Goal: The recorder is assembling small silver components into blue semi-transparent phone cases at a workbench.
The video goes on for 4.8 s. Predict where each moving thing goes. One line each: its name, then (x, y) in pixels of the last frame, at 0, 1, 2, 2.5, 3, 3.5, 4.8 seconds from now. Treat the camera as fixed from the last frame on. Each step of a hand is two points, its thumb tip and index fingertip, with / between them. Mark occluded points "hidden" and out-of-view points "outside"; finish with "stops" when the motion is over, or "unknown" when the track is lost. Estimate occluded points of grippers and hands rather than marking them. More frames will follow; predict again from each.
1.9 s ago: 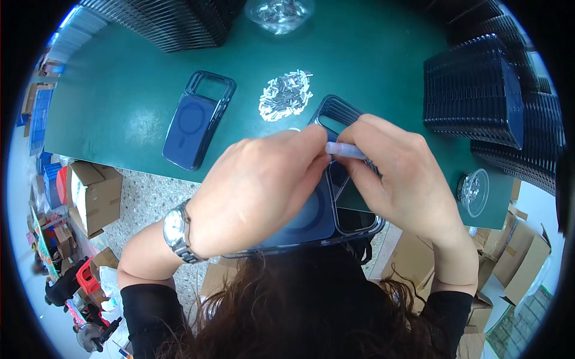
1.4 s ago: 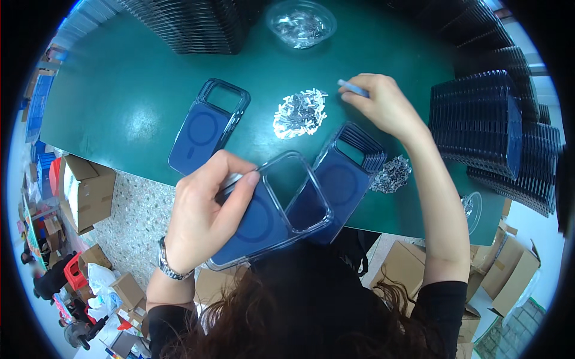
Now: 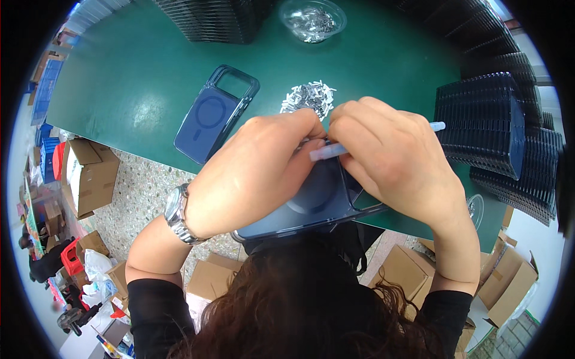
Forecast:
pale lavender pen-shaped tool: (377, 140) (408, 158) (427, 174) (429, 181) (432, 186) (431, 190) (427, 183)
blue translucent phone case: (310, 193) (293, 162) (221, 105) (208, 113) (219, 111) (213, 103) (213, 119)
blue translucent phone case: (336, 171) (336, 171) (336, 171) (336, 171) (336, 171) (336, 171) (345, 163)
left hand: (306, 149)/(311, 141) (272, 159)/(304, 144) (229, 131)/(198, 82) (213, 140)/(185, 91) (223, 138)/(197, 88) (221, 131)/(191, 78) (341, 193)/(377, 125)
right hand: (350, 151)/(342, 139) (352, 152)/(350, 132) (414, 163)/(419, 160) (422, 175)/(424, 172) (423, 179)/(425, 177) (423, 181)/(424, 179) (414, 168)/(416, 167)

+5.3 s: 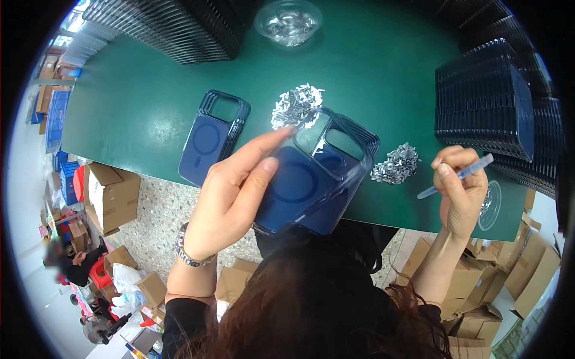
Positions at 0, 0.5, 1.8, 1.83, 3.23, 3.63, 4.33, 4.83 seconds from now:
pale lavender pen-shaped tool: (456, 176) (375, 154) (345, 102) (340, 76) (356, 85) (346, 84) (321, 125) (346, 131)
blue translucent phone case: (301, 178) (315, 205) (295, 209) (294, 202) (267, 191) (268, 190) (281, 189) (287, 186)
left hand: (272, 162)/(282, 127) (315, 159)/(321, 152) (273, 168)/(285, 156) (272, 166)/(283, 153) (242, 159)/(240, 161) (237, 163)/(235, 162) (267, 147)/(262, 144) (280, 149)/(266, 148)
right hand: (440, 168)/(445, 163) (368, 153)/(355, 147) (321, 130)/(307, 112) (322, 114)/(308, 97) (333, 87)/(335, 83) (334, 87)/(339, 83) (298, 141)/(292, 129) (309, 147)/(298, 126)

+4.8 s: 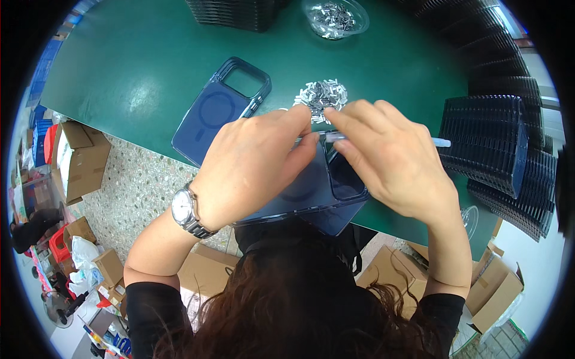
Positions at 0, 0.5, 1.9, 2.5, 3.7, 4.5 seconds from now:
pale lavender pen-shaped tool: (385, 140) (397, 140) (428, 192) (429, 186) (433, 184) (443, 203)
blue translucent phone case: (301, 181) (303, 177) (216, 109) stops
blue translucent phone case: (340, 196) (340, 196) (348, 170) (284, 152) (319, 193) (343, 219)
left hand: (308, 141)/(293, 137) (304, 149)/(298, 133) (348, 199)/(384, 138) (256, 136)/(266, 93) (319, 160)/(323, 150) (359, 188)/(359, 180)
right hand: (342, 146)/(336, 122) (349, 139)/(344, 119) (419, 177)/(418, 173) (417, 173)/(418, 173) (423, 180)/(422, 180) (416, 198)/(419, 194)

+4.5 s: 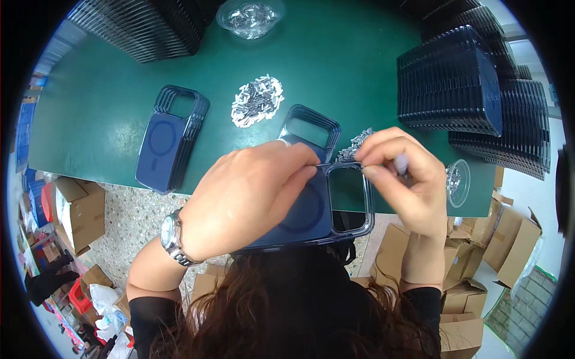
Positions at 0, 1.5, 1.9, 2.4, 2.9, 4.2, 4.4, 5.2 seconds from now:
pale lavender pen-shaped tool: (402, 164) (364, 161) (320, 83) (314, 83) (282, 124) (333, 124) (329, 120) (365, 134)
blue translucent phone case: (301, 208) (278, 200) (240, 218) (231, 207) (251, 189) (259, 188) (258, 183) (251, 171)
left hand: (300, 173)/(302, 166) (286, 162)/(267, 162) (227, 187)/(219, 184) (220, 176)/(218, 170) (238, 154)/(237, 150) (252, 145)/(251, 139) (247, 144)/(246, 133) (238, 216)/(242, 155)
right hand: (367, 167)/(370, 162) (329, 171)/(312, 143) (306, 87)/(306, 80) (290, 90)/(290, 84) (274, 135)/(267, 123) (290, 144)/(280, 130) (291, 137)/(278, 122) (313, 133)/(284, 128)

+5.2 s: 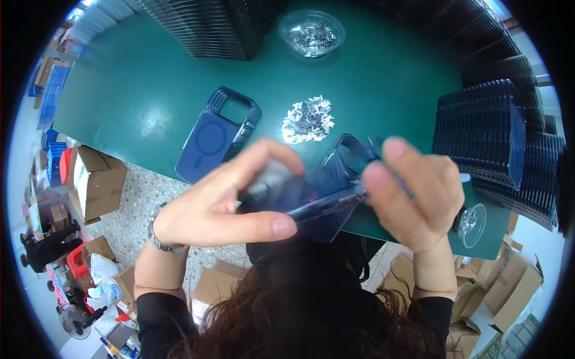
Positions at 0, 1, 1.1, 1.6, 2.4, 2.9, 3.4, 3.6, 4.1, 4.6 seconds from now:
pale lavender pen-shaped tool: (413, 182) (428, 205) (427, 208) (426, 200) (377, 182) (384, 182) (399, 193) (403, 195) (388, 189) (365, 116)
blue translucent phone case: (310, 193) (209, 131) (215, 132) (211, 138) stops
blue translucent phone case: (334, 188) (334, 188) (334, 188) (339, 187) (322, 221) (323, 220) (318, 221) (317, 226) (312, 224) (287, 220)
left hand: (295, 232)/(301, 175) (221, 153)/(190, 113) (221, 150)/(192, 106) (340, 210)/(367, 154) (325, 182)/(322, 176) (333, 181)/(333, 174) (331, 189)/(318, 186) (331, 195)/(313, 195) (320, 190)/(308, 188) (283, 191)/(280, 187)
right hand: (368, 170)/(354, 167) (418, 194)/(420, 187) (414, 197)/(415, 191) (415, 193)/(415, 191) (366, 183)/(368, 173) (361, 188)/(361, 176) (365, 196)/(362, 171) (363, 202)/(356, 176) (349, 195)/(345, 178) (338, 116)/(336, 111)

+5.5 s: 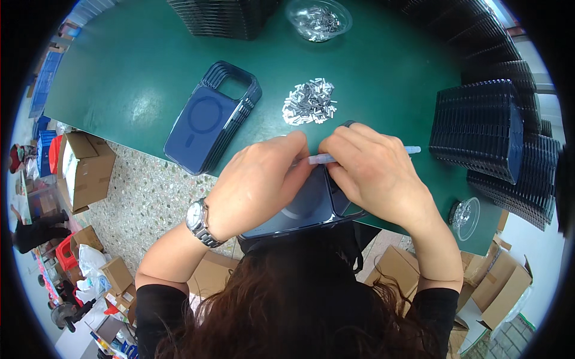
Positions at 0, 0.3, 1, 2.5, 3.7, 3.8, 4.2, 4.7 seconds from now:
pale lavender pen-shaped tool: (365, 154) (385, 160) (408, 159) (417, 198) (421, 190) (419, 190) (408, 183) (393, 178)
blue translucent phone case: (301, 197) (302, 197) (306, 161) (201, 116) stops
blue translucent phone case: (337, 175) (337, 175) (337, 175) (337, 175) (300, 172) (309, 175) (328, 201) (327, 206)
left hand: (306, 163)/(297, 159) (308, 164)/(295, 162) (306, 182)/(307, 137) (341, 199)/(356, 136) (278, 143)/(279, 137) (290, 145)/(291, 139) (330, 168)/(329, 163) (331, 174)/(331, 170)
right hand: (336, 166)/(338, 157) (341, 169)/(341, 150) (361, 148)/(355, 133) (408, 185)/(411, 176) (411, 179)/(412, 178) (410, 179)/(410, 179) (398, 182)/(400, 171) (365, 185)/(374, 181)

